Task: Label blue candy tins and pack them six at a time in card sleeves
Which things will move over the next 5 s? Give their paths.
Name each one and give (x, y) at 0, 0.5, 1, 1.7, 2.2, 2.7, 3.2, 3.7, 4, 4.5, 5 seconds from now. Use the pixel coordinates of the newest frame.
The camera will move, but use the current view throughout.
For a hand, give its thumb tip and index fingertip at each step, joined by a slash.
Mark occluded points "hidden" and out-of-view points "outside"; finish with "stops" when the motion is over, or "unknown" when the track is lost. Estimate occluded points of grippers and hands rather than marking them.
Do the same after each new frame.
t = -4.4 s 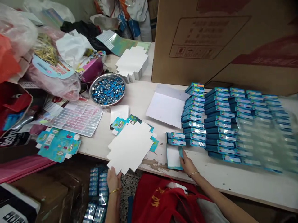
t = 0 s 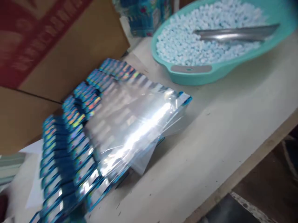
blue candy tin: (64, 185) (64, 185) (64, 185) (64, 185) (64, 185) (64, 185) (64, 185) (65, 184) (58, 195) outside outside

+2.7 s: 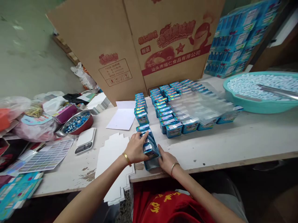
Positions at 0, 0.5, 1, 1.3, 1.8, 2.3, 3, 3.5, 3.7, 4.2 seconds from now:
blue card sleeve tray: (149, 154) (148, 148) (147, 150) (147, 150) (148, 146) (148, 146) (146, 143) stops
bunch of three blue candy tins: (149, 146) (149, 144) (146, 141) stops
blue candy tin: (142, 118) (142, 118) (142, 118) (144, 118) (148, 154) (153, 160) (150, 156) (146, 156) stops
left hand: (151, 157)/(149, 132) (152, 156)/(152, 132) (141, 119)/(144, 112) (141, 117)/(143, 113) (142, 160)/(144, 148) (152, 163)/(153, 154) (151, 160)/(154, 148) (164, 151)/(164, 136) (177, 152)/(181, 139) (187, 168)/(192, 164)
right hand: (161, 158)/(159, 144) (160, 158)/(157, 145) (160, 158)/(156, 144) (160, 158)/(157, 145) (162, 156)/(158, 146) (161, 156)/(157, 146) (186, 106)/(188, 101) (187, 104)/(186, 105) (188, 103)/(187, 105) (211, 114)/(203, 116)

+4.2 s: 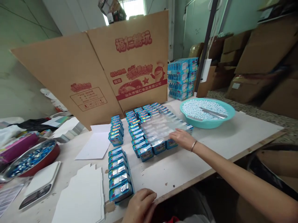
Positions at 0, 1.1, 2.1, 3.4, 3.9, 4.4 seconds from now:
blue card sleeve tray: (120, 175) (120, 175) (120, 175) hidden hidden outside
bunch of three blue candy tins: (119, 172) (119, 172) (119, 172) hidden hidden outside
blue candy tin: (121, 192) (121, 192) (121, 192) hidden hidden outside
clear plastic bag: (162, 128) (155, 138) (144, 148) (157, 186) (157, 191) hidden
left hand: (154, 204)/(159, 198) (155, 142)/(149, 136) (142, 165)/(145, 159) unknown
right hand: (174, 138)/(169, 140) (146, 135)/(156, 140) (146, 145)/(144, 145) (142, 186)/(140, 188) (141, 193)/(139, 194) (103, 205)/(101, 203)

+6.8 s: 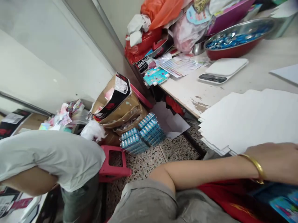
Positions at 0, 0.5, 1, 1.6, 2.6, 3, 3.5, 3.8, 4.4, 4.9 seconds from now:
blue card sleeve tray: hidden hidden outside outside outside outside outside (294, 178) outside outside
bunch of three blue candy tins: hidden hidden outside outside outside outside (296, 180) (293, 176) outside outside
blue candy tin: hidden hidden (282, 198) outside (285, 205) (280, 207) (273, 204) (269, 199) (284, 215) outside

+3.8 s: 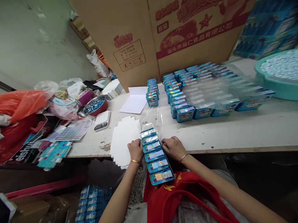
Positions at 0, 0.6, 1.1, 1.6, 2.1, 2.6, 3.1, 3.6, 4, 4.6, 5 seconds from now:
blue card sleeve tray: (156, 157) (158, 160) (156, 154) (155, 152) (156, 146) (156, 146) (154, 147) (155, 152) (156, 141) (154, 128) (158, 129)
bunch of three blue candy tins: (155, 156) (157, 159) (155, 154) (154, 153) (155, 147) (157, 146) (154, 146) (154, 151) (157, 141) (155, 127) (159, 130)
blue candy tin: (162, 177) (164, 181) (160, 174) (158, 172) (159, 165) (164, 162) (162, 163) (165, 171) (166, 157) (163, 138) (169, 137)
clear plastic bag: (151, 125) (149, 133) (151, 132) (151, 131) (150, 125) (148, 133) (148, 137) (151, 146) (156, 140) (156, 130) (159, 130)
left hand: (140, 141)/(141, 146) (145, 158)/(145, 163) (142, 148)/(142, 155) (143, 143)/(142, 151) (141, 139)/(140, 147) (147, 143)/(146, 148) (150, 156)/(149, 158) (153, 174)/(150, 182) (156, 162)/(155, 169) (152, 140)/(149, 137) (144, 120)/(140, 119)
right hand: (163, 142)/(164, 146) (167, 150)/(169, 155) (163, 143)/(165, 145) (161, 138)/(164, 143) (159, 134)/(162, 138) (167, 141)/(163, 137) unknown

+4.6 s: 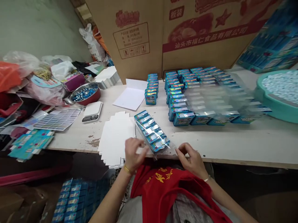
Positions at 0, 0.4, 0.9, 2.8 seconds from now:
blue card sleeve tray: (151, 132) (155, 134) (166, 138) (75, 134)
bunch of three blue candy tins: (152, 131) (156, 134) (169, 137) (82, 134)
blue candy tin: (160, 144) (166, 144) (187, 141) (93, 134)
clear plastic bag: (153, 135) (156, 134) (167, 138) (77, 136)
left hand: (147, 146)/(145, 141) (140, 120)/(136, 119) (144, 128)/(141, 131) (56, 151)/(61, 153)
right hand: (175, 150)/(176, 152) (174, 140)/(174, 145) (198, 140)/(196, 146) (84, 116)/(90, 123)

